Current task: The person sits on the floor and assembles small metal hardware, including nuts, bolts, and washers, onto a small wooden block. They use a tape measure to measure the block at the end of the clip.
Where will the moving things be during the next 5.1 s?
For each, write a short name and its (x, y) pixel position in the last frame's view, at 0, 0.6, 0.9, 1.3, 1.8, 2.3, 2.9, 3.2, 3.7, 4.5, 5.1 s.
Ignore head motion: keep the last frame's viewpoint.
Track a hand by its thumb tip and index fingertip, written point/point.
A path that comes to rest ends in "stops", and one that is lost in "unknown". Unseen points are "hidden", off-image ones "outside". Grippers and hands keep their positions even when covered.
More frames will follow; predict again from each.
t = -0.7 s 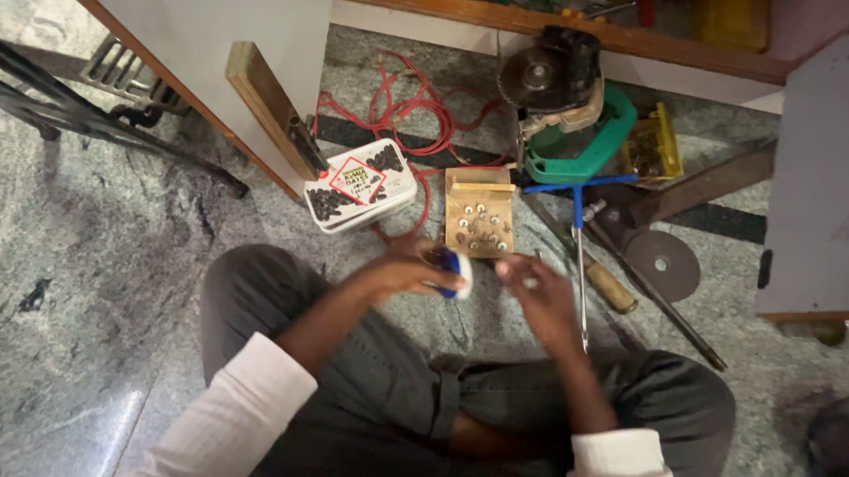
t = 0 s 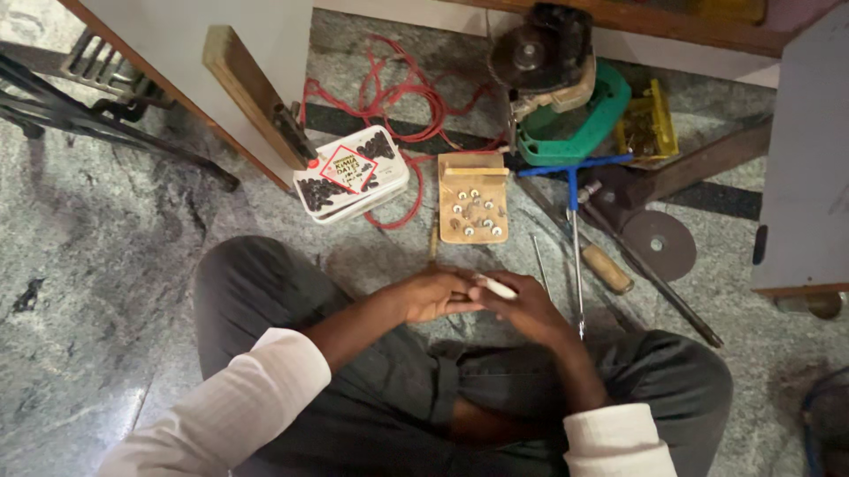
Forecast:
blue and white tape measure: (495, 286) (567, 257) (570, 257) (570, 250) (570, 250) (570, 252) (453, 346) (453, 343) stops
left hand: (477, 285)/(490, 283) (439, 240)/(432, 242) (443, 248)/(442, 250) (445, 243)/(439, 243) (447, 242)/(444, 243) (441, 234)/(439, 236) (441, 204)/(436, 208) stops
right hand: (487, 294)/(481, 278) (557, 259)/(563, 253) (562, 255)/(566, 251) (570, 251)/(576, 246) (577, 247)/(573, 242) (568, 255)/(573, 253) (456, 312)/(447, 317) (448, 309)/(440, 319) stops

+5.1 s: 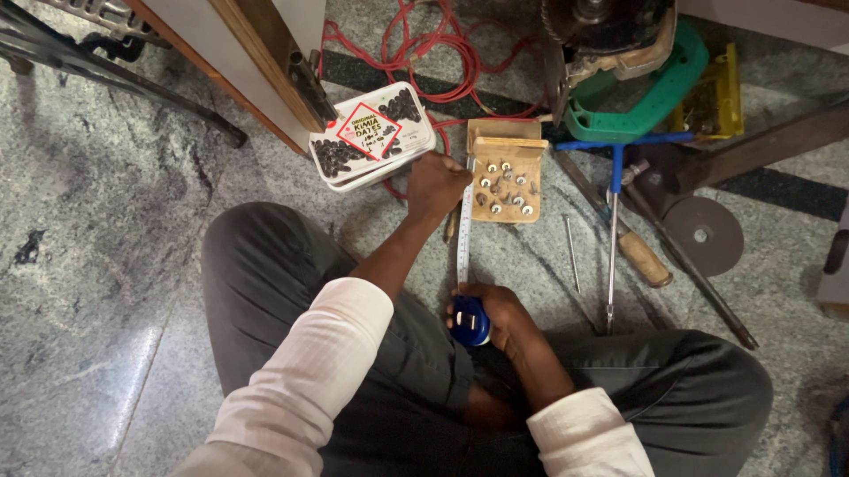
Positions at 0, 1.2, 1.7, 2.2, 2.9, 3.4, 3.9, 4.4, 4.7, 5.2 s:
blue and white tape measure: (470, 321) (497, 308) (501, 305) (546, 334) (649, 312) (529, 336) (508, 329) (484, 330) (487, 328) (501, 320)
long thin metal nail: (572, 253) (572, 253) (572, 253) (572, 253) (536, 222) hidden hidden hidden (480, 212) (469, 197)
left hand: (468, 174)/(462, 176) (508, 207)/(502, 211) (518, 219)/(513, 221) (522, 202)/(530, 196) (557, 229)/(574, 212) (497, 210)/(516, 195) (486, 193)/(506, 193) (466, 179)/(484, 175) (460, 170)/(481, 166) (458, 175)/(475, 180)
right hand: (465, 286)/(456, 294) (497, 269)/(482, 269) (505, 268)/(491, 271) (569, 284)/(545, 280) (661, 274)/(634, 268) (524, 293)/(503, 297) (506, 286)/(494, 288) (483, 285)/(477, 274) (480, 288)/(474, 268) (502, 283)/(495, 266)

